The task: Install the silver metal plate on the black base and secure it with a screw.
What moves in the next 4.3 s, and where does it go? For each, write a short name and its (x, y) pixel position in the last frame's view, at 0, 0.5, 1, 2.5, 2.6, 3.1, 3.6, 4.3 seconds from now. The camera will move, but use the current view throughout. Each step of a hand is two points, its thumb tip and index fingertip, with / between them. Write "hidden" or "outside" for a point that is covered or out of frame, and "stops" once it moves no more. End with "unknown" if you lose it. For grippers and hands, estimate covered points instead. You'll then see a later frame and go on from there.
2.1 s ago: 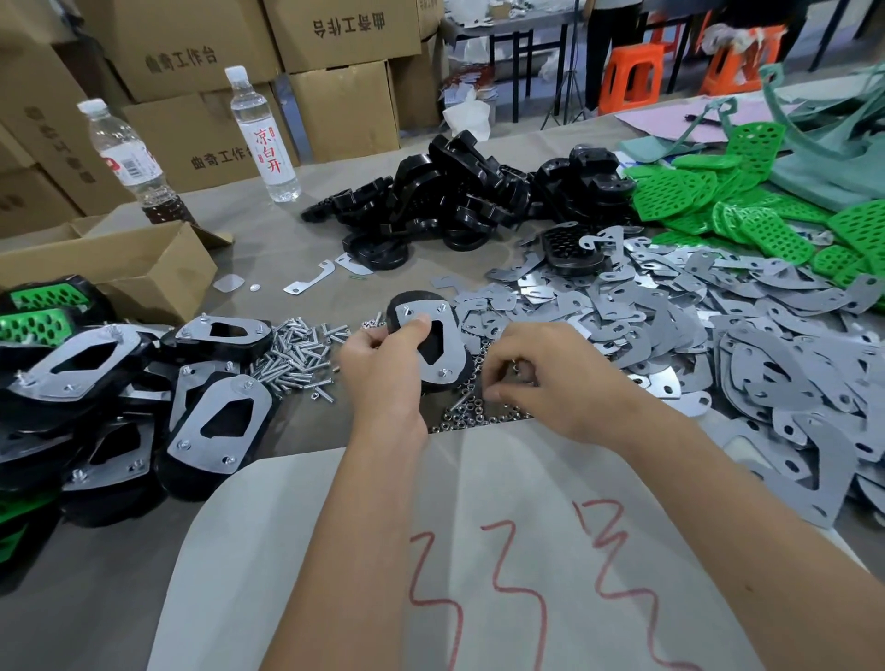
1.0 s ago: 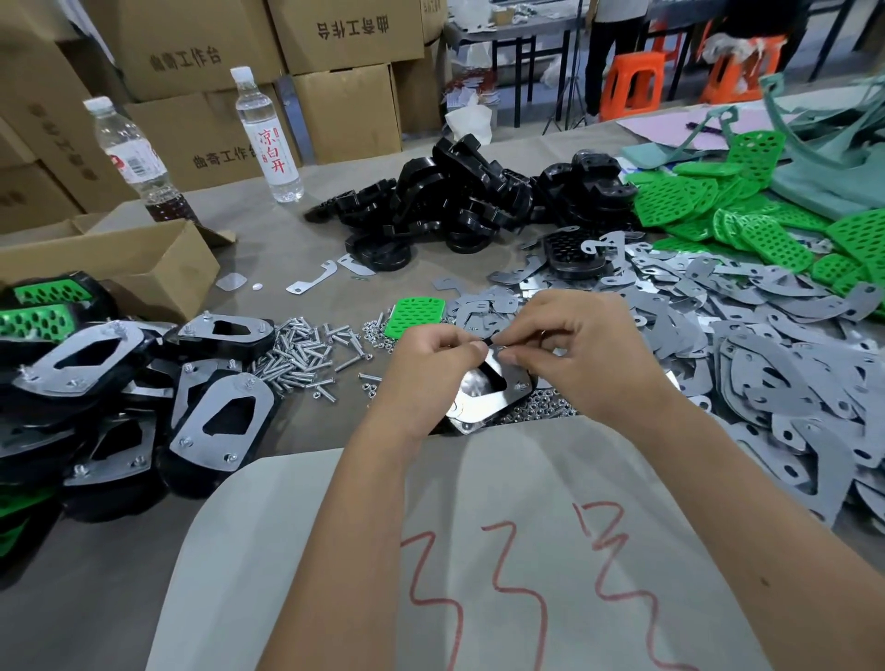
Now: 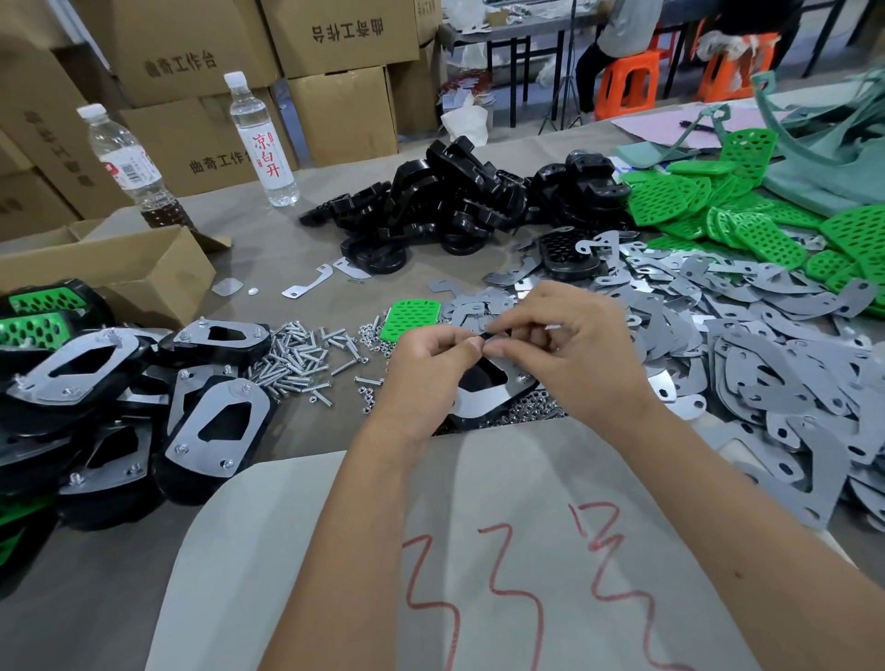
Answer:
black base with silver metal plate: (489, 380) (482, 364) (484, 361) (497, 339) (495, 340) (488, 375) (480, 383) (478, 383)
left hand: (479, 342)/(494, 354) (464, 338)/(480, 344) (463, 338)/(481, 345) (503, 328)/(472, 293) (499, 326)/(464, 297) (488, 342)/(486, 328) (483, 355)/(473, 343) (476, 353)/(471, 342)
right hand: (484, 347)/(491, 334) (517, 296)/(483, 313) (533, 278)/(495, 308) (517, 298)/(523, 319) (511, 296)/(524, 324) (489, 311)/(515, 340) (494, 339)/(496, 348) (493, 353)/(489, 332)

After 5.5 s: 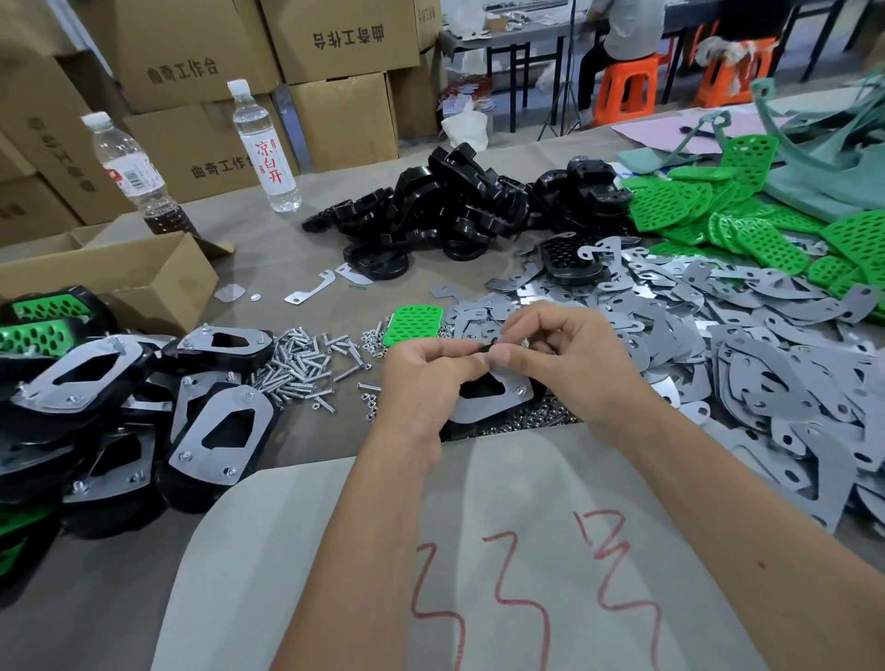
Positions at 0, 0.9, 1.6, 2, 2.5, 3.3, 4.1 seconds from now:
black base with silver metal plate: (487, 387) (485, 385) (484, 388) (480, 381) (479, 375) (423, 335) (460, 333)
left hand: (491, 363)/(485, 351) (484, 359)/(481, 351) (484, 357)/(475, 348) (478, 353)/(469, 346) (470, 350)/(465, 345) (414, 321)/(440, 316) (477, 358)/(479, 323)
right hand: (490, 352)/(499, 346) (490, 346)/(503, 348) (492, 345)/(490, 343) (500, 349)/(492, 343) (510, 328)/(488, 327) (511, 409)/(523, 407) (487, 364)/(487, 359)

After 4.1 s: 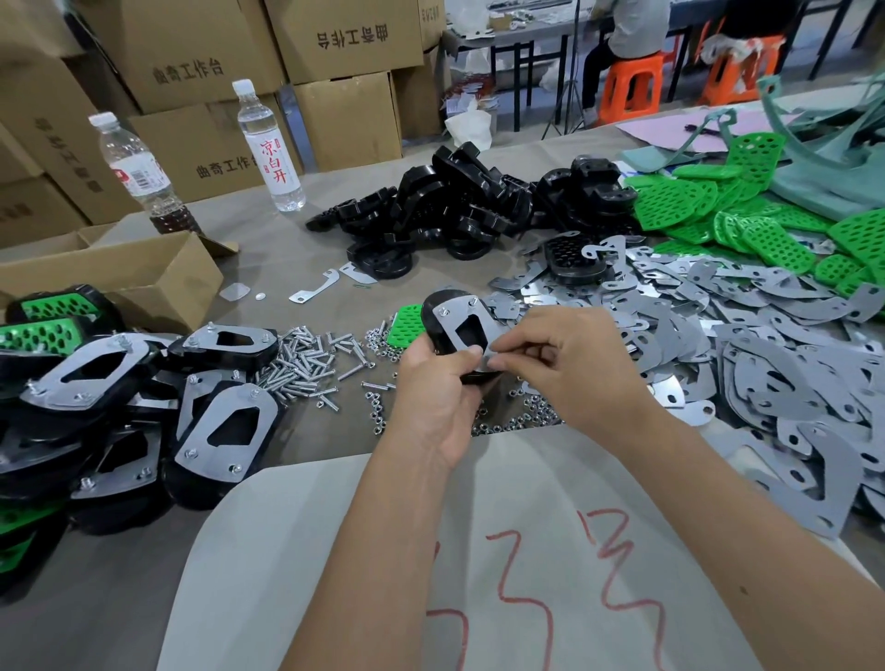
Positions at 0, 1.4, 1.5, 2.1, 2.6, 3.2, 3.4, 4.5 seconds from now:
black base with silver metal plate: (463, 332) (466, 324) (468, 324) (457, 330) (424, 328) (451, 329) (450, 330) (357, 327)
left hand: (481, 357)/(482, 322) (482, 351)/(485, 317) (483, 350)/(486, 318) (470, 345)/(472, 312) (437, 343)/(441, 319) (476, 348)/(463, 323) (469, 349)/(464, 324) (335, 300)/(342, 343)
right hand: (491, 363)/(491, 359) (493, 366)/(491, 353) (493, 361)/(491, 349) (484, 370)/(478, 343) (503, 330)/(525, 363) (489, 341)/(505, 350) (488, 341)/(500, 352) (373, 338)/(364, 323)

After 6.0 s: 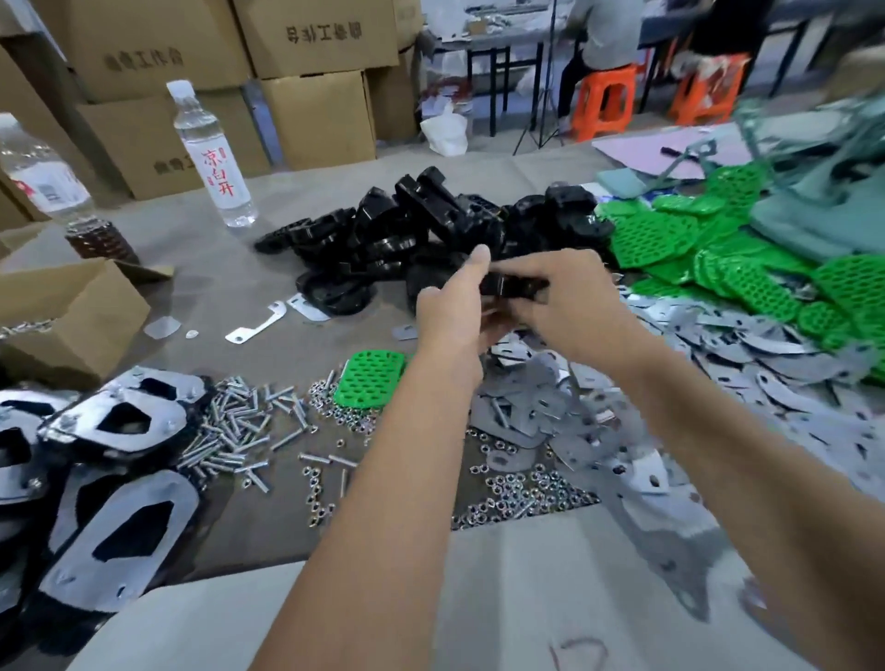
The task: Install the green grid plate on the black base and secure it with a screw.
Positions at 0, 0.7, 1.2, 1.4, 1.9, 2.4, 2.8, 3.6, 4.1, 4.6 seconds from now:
black plastic base: (477, 284) (590, 326) (408, 424) (417, 430) (434, 413) (446, 416) (456, 412) (436, 413) (444, 421) (449, 425)
green grid plate: hidden (665, 223) (480, 383) (471, 402) (469, 402) (464, 403) (479, 395) (489, 382) (466, 412) (468, 419)
left hand: (486, 261)/(480, 287) (588, 299)/(581, 306) (400, 417)/(405, 375) (392, 431)/(401, 379) (385, 399)/(417, 374) (390, 394)/(419, 375) (422, 388)/(433, 383) (400, 383)/(425, 398) (402, 387)/(435, 408) (449, 423)/(444, 408)
right hand: (521, 309)/(484, 275) (685, 225)/(694, 254) (506, 384)/(493, 386) (495, 400)/(483, 401) (483, 406)/(493, 351) (468, 403)/(485, 363) (486, 392)/(498, 380) (476, 405)/(467, 380) (476, 401)/(491, 378) (477, 405)/(509, 400)

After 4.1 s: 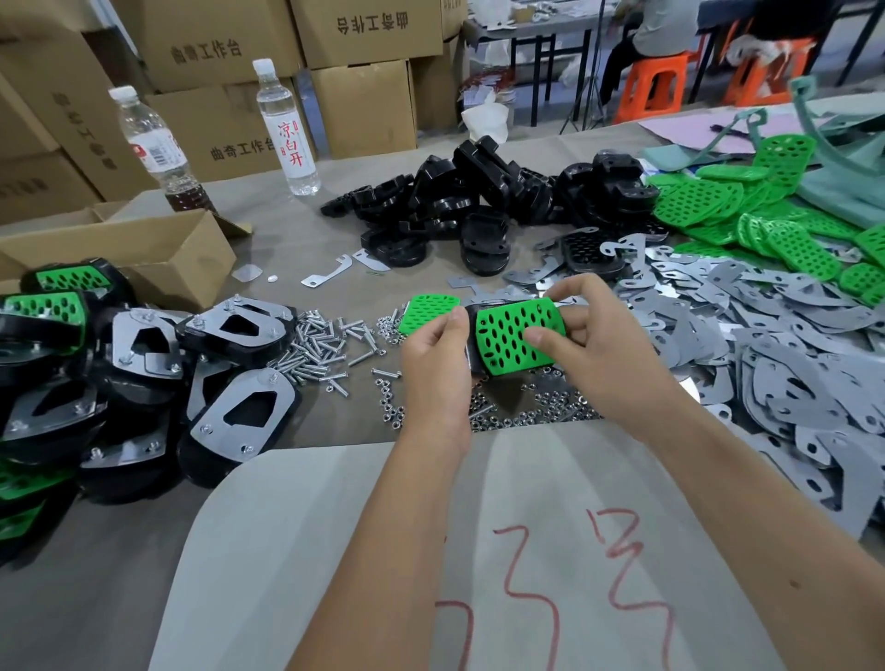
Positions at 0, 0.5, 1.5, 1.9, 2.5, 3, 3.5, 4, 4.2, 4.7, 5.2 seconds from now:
black plastic base: (501, 342) (505, 345) (494, 326) (364, 310) (393, 341) (465, 332) (484, 337) (490, 340) (500, 331) (506, 341) (494, 342)
green grid plate: (520, 336) (522, 341) (507, 325) (377, 308) (400, 352) (469, 345) (490, 352) (495, 354) (501, 346) (504, 357) (495, 356)
silver screw: hidden hidden hidden hidden hidden (526, 310) (518, 318) (510, 320) (525, 309) (529, 319) (515, 320)
left hand: (465, 312)/(495, 326) (506, 340)/(502, 328) (490, 318)/(488, 314) (355, 285)/(371, 295) (408, 314)/(393, 308) (466, 317)/(448, 308) (496, 323)/(488, 301) (502, 320)/(503, 305) (505, 312)/(507, 290) (509, 321)/(513, 291) (493, 324)/(498, 310)
right hand: (529, 328)/(544, 307) (529, 331)/(559, 328) (539, 310)/(516, 310) (496, 380)/(486, 360) (482, 324)/(491, 330) (526, 316)/(535, 310) (525, 317)/(528, 322) (515, 318)/(525, 327) (525, 304)/(524, 300) (528, 318)/(540, 328) (541, 377)/(552, 358)

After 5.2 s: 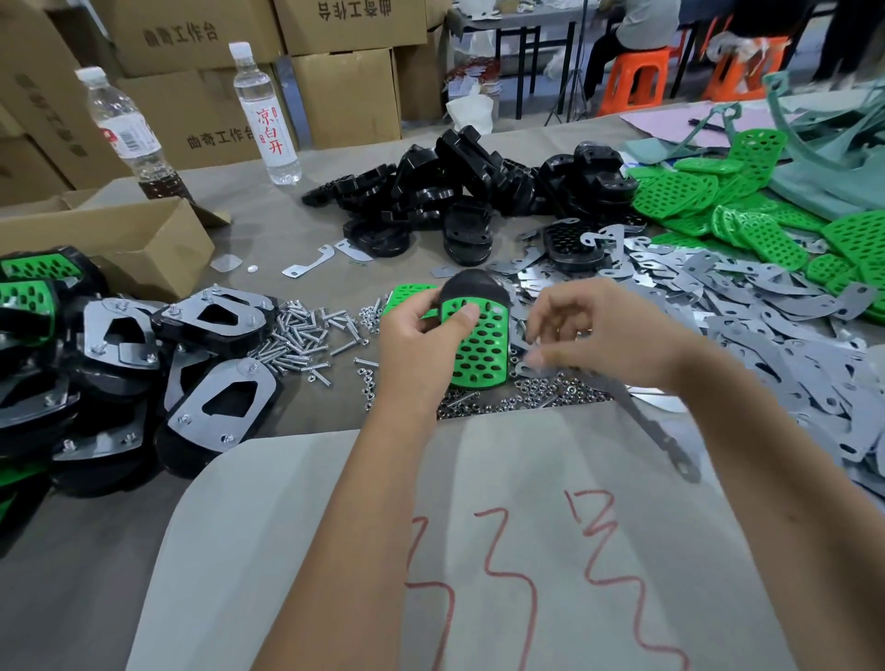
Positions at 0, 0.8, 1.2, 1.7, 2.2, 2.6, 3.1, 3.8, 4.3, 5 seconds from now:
black plastic base: (474, 329) (442, 321) (417, 316) (415, 314) (401, 313) (402, 315) (405, 315) (465, 312) (481, 314) (499, 322)
green grid plate: (476, 343) (442, 335) (421, 327) (418, 325) (405, 324) (406, 326) (408, 326) (466, 327) (488, 327) (504, 335)
silver screw: (495, 307) (462, 299) (432, 289) (427, 288) (415, 286) (416, 288) (418, 289) hidden hidden hidden
silver screw: hidden hidden hidden hidden hidden hidden hidden (473, 299) (493, 293) (505, 293)
left hand: (474, 312)/(478, 298) (444, 303)/(445, 298) (415, 298)/(418, 290) (414, 299)/(415, 291) (399, 296)/(397, 291) (401, 297)/(400, 292) (403, 299)/(401, 295) (473, 315)/(454, 285) (488, 322)/(488, 268) (500, 323)/(498, 269)
right hand: (521, 363)/(531, 345) (491, 403)/(490, 401) (474, 392)/(480, 386) (499, 381)/(516, 376) (468, 379)/(475, 375) (499, 393)/(512, 395) (505, 392)/(514, 394) (483, 310)/(475, 300) (507, 297)/(497, 292) (510, 289)/(536, 317)

